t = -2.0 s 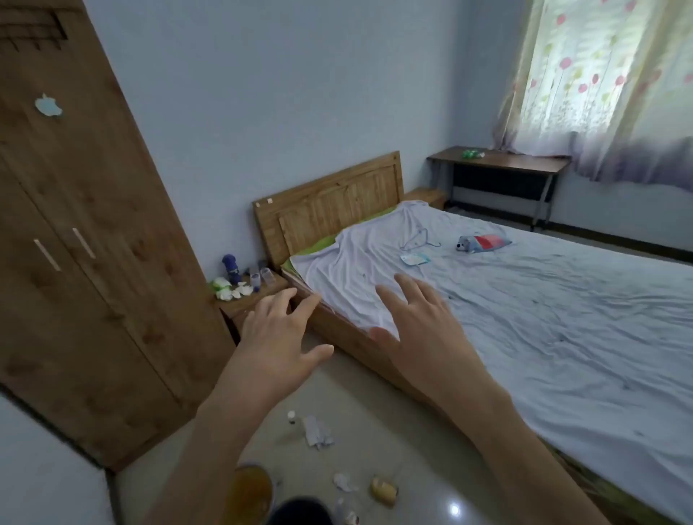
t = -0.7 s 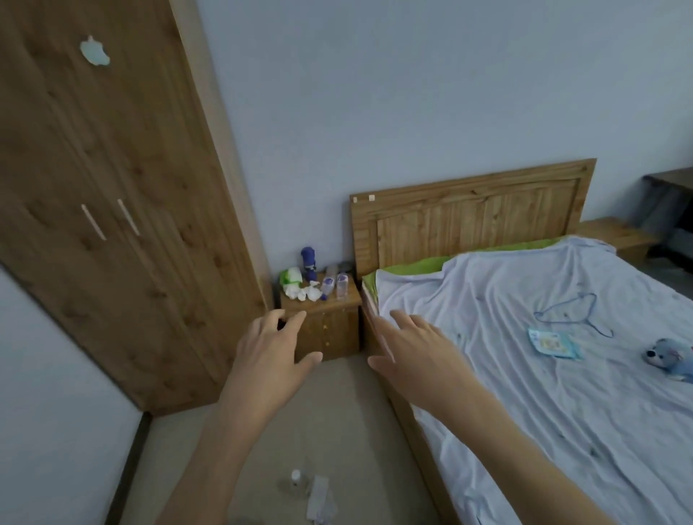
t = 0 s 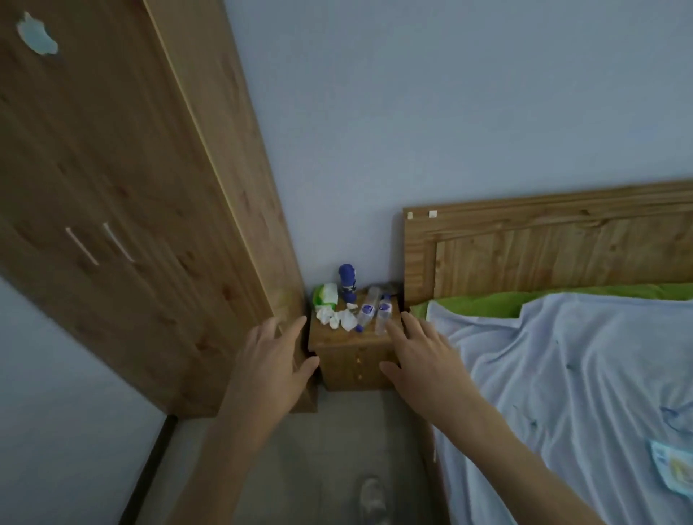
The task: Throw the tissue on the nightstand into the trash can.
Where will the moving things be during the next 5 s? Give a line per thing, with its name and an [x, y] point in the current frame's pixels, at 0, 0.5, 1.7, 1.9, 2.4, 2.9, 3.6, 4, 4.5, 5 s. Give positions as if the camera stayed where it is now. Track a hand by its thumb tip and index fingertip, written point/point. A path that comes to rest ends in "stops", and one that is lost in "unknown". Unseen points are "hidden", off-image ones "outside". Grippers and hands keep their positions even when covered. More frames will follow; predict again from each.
crumpled white tissue: [324, 314] [324, 314] [324, 314] [324, 314] [327, 318] [327, 324] [316, 281] [291, 255] [225, 301] [153, 455]
large white tissue: [348, 319] [348, 319] [348, 319] [348, 319] [342, 324] [345, 322] [342, 283] [323, 250] [265, 277] [202, 385]
left hand: [318, 353]/[302, 310] [314, 221]/[304, 199] [332, 317]/[326, 303] [332, 325]/[326, 310] [327, 328]/[326, 313] [323, 324]/[322, 321] [312, 283]/[312, 280] [292, 256]/[288, 253] [240, 299]/[231, 295] [178, 448]/[168, 451]
right hand: [384, 357]/[387, 313] [346, 234]/[349, 212] [343, 314]/[338, 300] [343, 321]/[341, 307] [343, 328]/[341, 316] [348, 324]/[344, 318] [338, 281]/[340, 273] [317, 243]/[320, 234] [266, 267]/[267, 262] [203, 379]/[198, 368]

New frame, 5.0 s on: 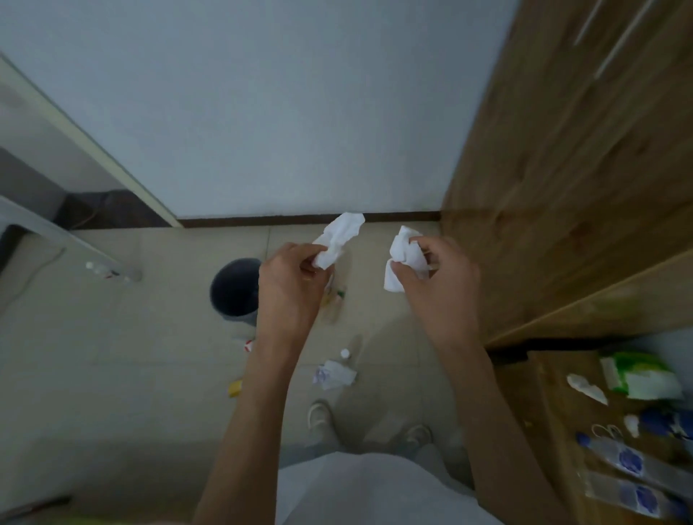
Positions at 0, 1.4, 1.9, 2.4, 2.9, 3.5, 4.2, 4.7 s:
crumpled white tissue: [338, 238] [301, 263] [309, 291] [309, 291] hidden hidden hidden hidden
large white tissue: [405, 259] [313, 259] [318, 288] [318, 288] hidden hidden hidden hidden
left hand: [324, 266]/[322, 257] [297, 267]/[295, 263] [309, 277]/[294, 268] [286, 231]/[278, 209] [349, 224]/[340, 175] [611, 325]/[640, 261] outside outside
right hand: [397, 265]/[410, 253] [305, 255]/[307, 251] [308, 277]/[310, 261] [303, 222]/[302, 210] [357, 214]/[386, 189] [662, 332]/outside outside outside

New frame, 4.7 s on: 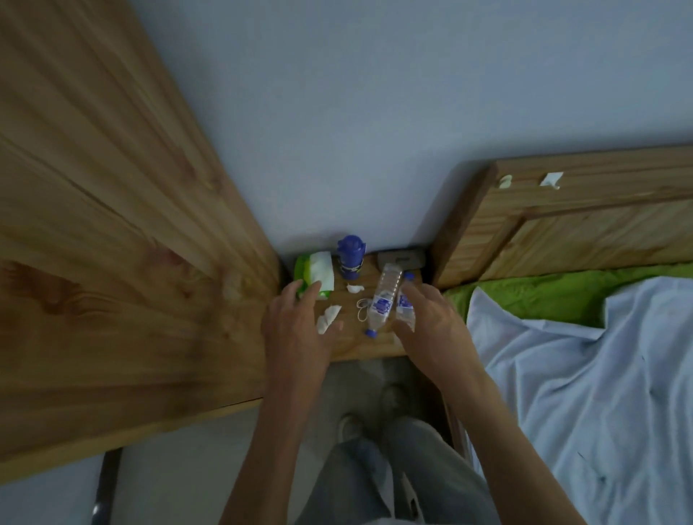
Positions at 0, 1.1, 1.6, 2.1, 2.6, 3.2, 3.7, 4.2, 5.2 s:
twisted white tissue: [328, 317] [328, 317] [335, 311] [333, 312] [309, 379] outside outside hidden outside
small white tissue scrap: [355, 289] [355, 289] [350, 296] [365, 305] [367, 367] outside outside outside outside
left hand: [343, 317]/[317, 281] [338, 327]/[332, 301] [332, 322]/[332, 308] [333, 326]/[330, 309] [319, 403]/[297, 374] outside outside unknown
right hand: [397, 323]/[402, 287] [354, 297]/[349, 288] [355, 299]/[350, 295] [366, 306]/[366, 302] [363, 368]/[361, 360] outside outside outside outside

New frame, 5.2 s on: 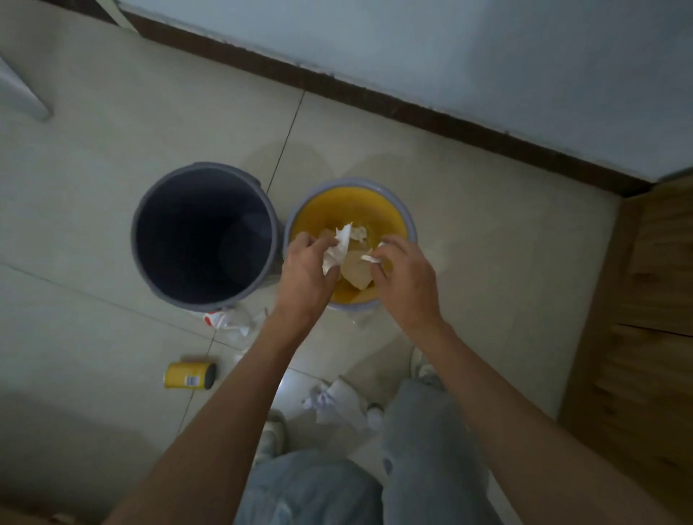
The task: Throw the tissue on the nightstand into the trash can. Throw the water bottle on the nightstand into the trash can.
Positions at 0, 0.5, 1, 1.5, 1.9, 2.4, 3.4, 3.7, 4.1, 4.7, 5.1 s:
right hand: [375, 263]/[375, 258] [361, 274]/[368, 241] unknown

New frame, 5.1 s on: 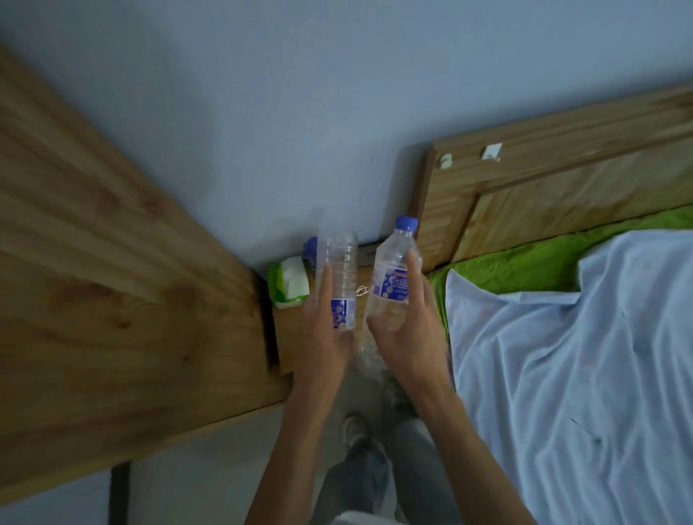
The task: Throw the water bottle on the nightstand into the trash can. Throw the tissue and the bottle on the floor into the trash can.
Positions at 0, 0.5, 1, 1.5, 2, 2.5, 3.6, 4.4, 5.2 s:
clear bottle with blue label: [337, 292] [190, 426] outside outside hidden hidden outside outside hidden
clear bottle with blue label: [391, 292] [293, 369] outside outside hidden hidden outside outside hidden
left hand: [362, 305]/[329, 259] [240, 486]/[131, 418] outside unknown
right hand: [373, 309]/[415, 250] [300, 443]/[297, 305] outside outside unknown

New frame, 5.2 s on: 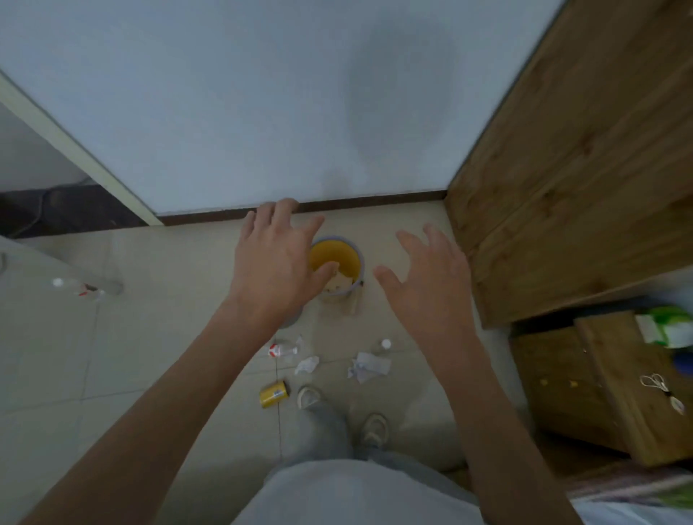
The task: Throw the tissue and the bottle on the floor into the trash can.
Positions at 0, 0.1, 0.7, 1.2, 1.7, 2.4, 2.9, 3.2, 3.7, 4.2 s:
left hand: [338, 262]/[318, 213] [380, 278]/[362, 221] [449, 318]/[447, 241] [255, 250]/[279, 182] [149, 313]/[194, 242] [147, 408]/[208, 333] [304, 358]/[344, 326] [314, 347]/[337, 327] [302, 356]/[318, 340] [299, 346]/[309, 335]
right hand: [378, 262]/[401, 230] [420, 277]/[446, 245] [517, 299]/[554, 268] [365, 303]/[418, 296] [253, 493]/[331, 509] outside [333, 448]/[383, 462] [335, 410]/[365, 412] [331, 386]/[350, 383] [300, 367]/[316, 356]

